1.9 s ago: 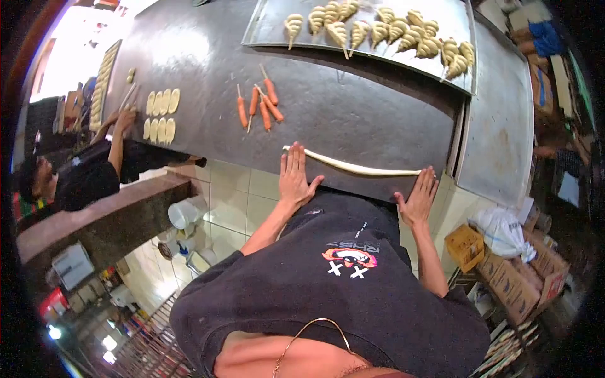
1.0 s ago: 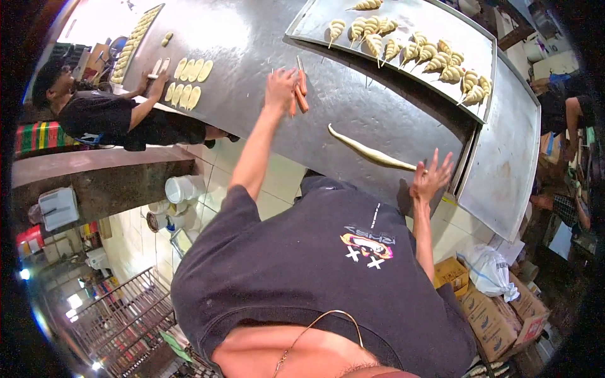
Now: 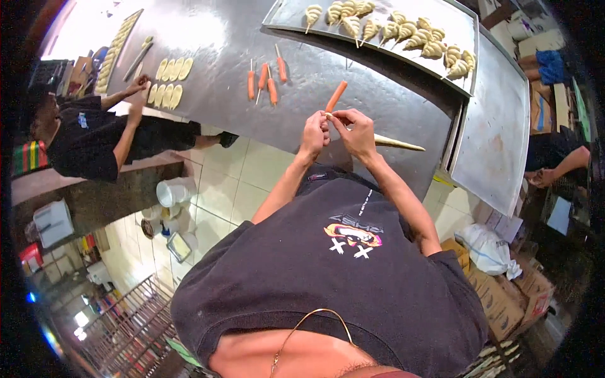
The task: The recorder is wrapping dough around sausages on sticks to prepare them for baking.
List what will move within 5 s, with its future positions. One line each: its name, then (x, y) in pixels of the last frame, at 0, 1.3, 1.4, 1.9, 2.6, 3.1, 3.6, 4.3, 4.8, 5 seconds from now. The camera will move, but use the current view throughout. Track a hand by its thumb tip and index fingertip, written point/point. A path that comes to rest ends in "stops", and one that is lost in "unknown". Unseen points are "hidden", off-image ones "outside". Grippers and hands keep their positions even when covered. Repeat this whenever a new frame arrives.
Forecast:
dough piece: (380, 140) (369, 119) (365, 115) (355, 128) (365, 145) (363, 130) (378, 136) (403, 96) (401, 86) (408, 91)
sausage on a stick: (336, 96) (322, 79) (316, 74) (324, 86) (364, 148) (360, 130) (377, 136) (405, 95) (403, 84) (409, 89)
left hand: (322, 114)/(328, 120) (319, 106)/(318, 120) (309, 100)/(306, 115) (311, 107)/(315, 119) (346, 150)/(340, 163) (342, 141)/(334, 153) (355, 144)/(346, 147) (379, 125)/(385, 124) (385, 123)/(385, 117) (385, 122)/(379, 117)
right hand: (334, 119)/(334, 114) (403, 127)/(408, 130) (406, 128)/(412, 131) (384, 143)/(387, 141) (377, 142)/(378, 139) (382, 147)/(376, 131) (398, 136)/(396, 125) (393, 125)/(398, 118) stops

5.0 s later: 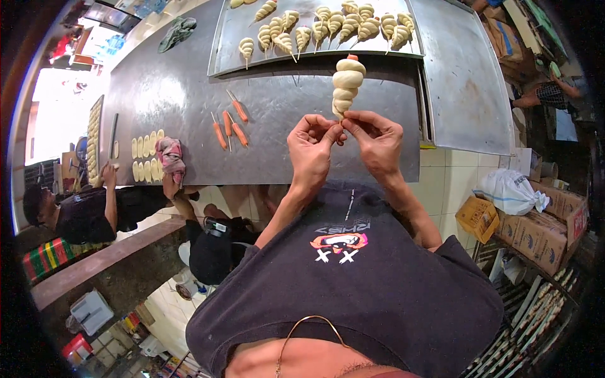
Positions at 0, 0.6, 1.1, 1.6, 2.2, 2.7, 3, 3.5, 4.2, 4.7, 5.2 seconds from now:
dough piece: (347, 86) (356, 88) (357, 102) (313, 130) (286, 119) outside (384, 7) stops
sausage on a stick: (347, 84) (357, 85) (358, 99) (313, 128) (285, 118) outside (384, 6) stops
dough piece: hidden hidden hidden hidden hidden hidden hidden outside outside (349, 153) (337, 118)
dough piece: hidden hidden hidden hidden hidden hidden hidden outside outside (295, 101) (262, 93)
left hand: (339, 126)/(331, 124) (344, 131)/(343, 124) (342, 137)/(350, 139) (302, 106)/(315, 109) (271, 95)/(280, 99) (233, 121)/(216, 121) (238, 122)/(216, 123) (246, 122)/(224, 120) (245, 125)/(223, 122) (280, 114)/(263, 99) (276, 115)/(275, 101)
right hand: (345, 122)/(348, 116) (350, 119)/(367, 128) (346, 130)/(366, 135) (330, 154)/(336, 149) (312, 143)/(317, 156) (398, 8)/(391, 19) (323, 31)/(327, 41) (275, 1)/outside outside (350, 156)/(354, 144) (307, 105)/(325, 77)

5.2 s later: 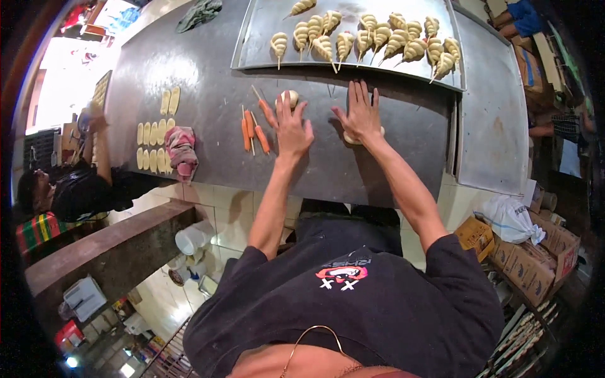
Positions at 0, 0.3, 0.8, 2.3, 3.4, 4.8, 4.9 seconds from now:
dough piece: (363, 135) (369, 175) (364, 169) (358, 132) (358, 176) (376, 162) (368, 162)
sausage on a stick: (268, 113) (268, 113) (268, 113) (268, 113) (268, 113) (345, 136) (346, 140)
left hand: (300, 125)/(302, 110) (323, 167)/(319, 154) (371, 181)/(362, 151) (317, 123)/(294, 96) (306, 165)/(299, 143) (332, 151)/(331, 158) (333, 156)/(330, 162)
right hand: (333, 117)/(355, 90) (342, 183)/(360, 148) (355, 173)/(368, 148) (394, 119)/(419, 99) (398, 173)/(411, 152) (348, 159)/(352, 146) (364, 160)/(367, 146)

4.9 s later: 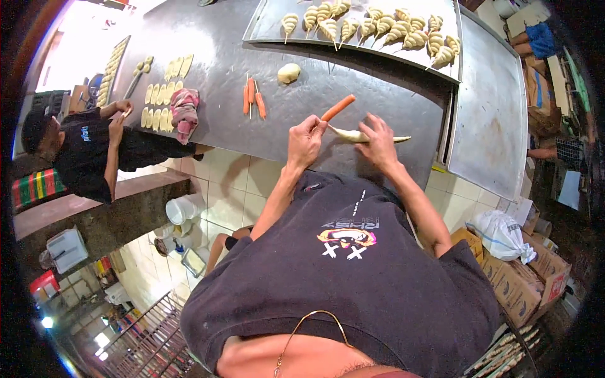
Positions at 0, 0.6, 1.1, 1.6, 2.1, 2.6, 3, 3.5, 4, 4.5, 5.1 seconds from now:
dough piece: (359, 137) (365, 136) (357, 145) (366, 169) (364, 168) (346, 105) (375, 105) (365, 80) (397, 93) (406, 99) (380, 99)
sausage on a stick: (338, 108) (310, 94) (348, 112) (381, 176) (371, 167) (349, 101) (379, 102) (367, 76) (402, 90) (411, 96) (382, 92)
left hand: (325, 122)/(321, 129) (297, 115)/(305, 126) (322, 131)/(323, 147) (346, 170)/(342, 185) (346, 170)/(335, 175) (326, 126)/(327, 143) (353, 126)/(362, 141) (354, 127)/(359, 121) (374, 133)/(380, 133) (376, 133)/(382, 129) (367, 145)/(369, 157)
right hand: (356, 136)/(361, 123) (399, 144)/(405, 143) (377, 160)/(385, 159) (374, 156)/(376, 155) (376, 149)/(374, 146) (387, 119)/(384, 118) (369, 130)/(369, 125) (397, 111)/(398, 101) (380, 122)/(386, 123) (386, 126)/(393, 120) (368, 129)/(395, 135)

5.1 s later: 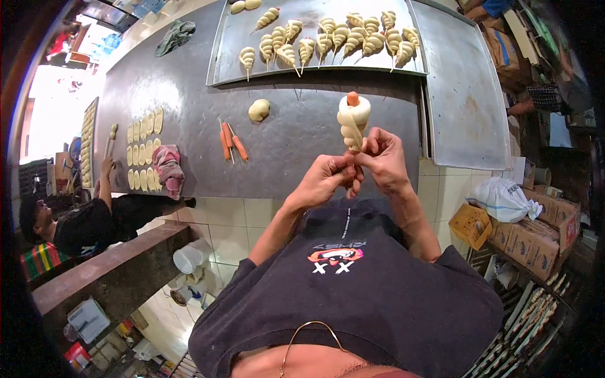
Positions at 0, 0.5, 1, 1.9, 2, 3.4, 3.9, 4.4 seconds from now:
dough piece: (354, 121) (349, 119) (334, 106) (316, 7) (312, 22) hidden hidden hidden
sausage on a stick: (354, 117) (348, 116) (333, 101) (315, 6) (311, 21) hidden hidden hidden
dough piece: (259, 110) (259, 110) (259, 110) (259, 110) (259, 110) (320, 147) (319, 158) (319, 163)
left hand: (352, 170)/(357, 181) (338, 94)/(349, 96) (315, 91)/(337, 85) (226, 134)/(222, 131) (229, 143)/(223, 141) (276, 126)/(271, 116) (328, 170)/(300, 146) (303, 181)/(288, 155)
right hand: (349, 154)/(376, 153) (337, 145)/(355, 146) (337, 139)/(333, 149) (314, 25)/(326, 35) (312, 34)/(329, 42) (296, 154)/(310, 120) (319, 163)/(341, 135) (340, 184)/(357, 150)

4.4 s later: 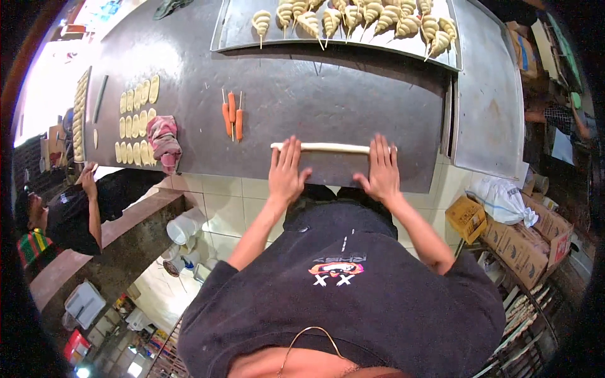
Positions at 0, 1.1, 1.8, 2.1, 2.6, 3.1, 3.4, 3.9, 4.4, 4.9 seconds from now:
dough piece: (334, 147) (332, 103) (315, 155) (315, 155) (325, 158) (354, 161) (343, 159) (357, 162) (384, 168) (374, 182)
sausage on a stick: (239, 125) (239, 125) (242, 140) (243, 146) (245, 149) (304, 129) (309, 137) (325, 147) (396, 217) (381, 197)
left hand: (313, 164)/(299, 134) (290, 88)/(261, 66) (248, 103)/(240, 98) (262, 150)/(262, 148) (261, 158)/(266, 158) (294, 137)/(292, 141) (298, 143)/(295, 144) (312, 151)/(312, 156) (363, 187)/(359, 197) (351, 179)/(351, 185)
right hand: (352, 170)/(374, 136) (389, 84)/(414, 72) (361, 128)/(379, 103) (336, 133)/(341, 116) (271, 149)/(272, 144) (303, 143)/(305, 137) (343, 151)/(345, 141) (379, 161)/(383, 154) (396, 127)/(403, 122) (382, 175)/(380, 167)

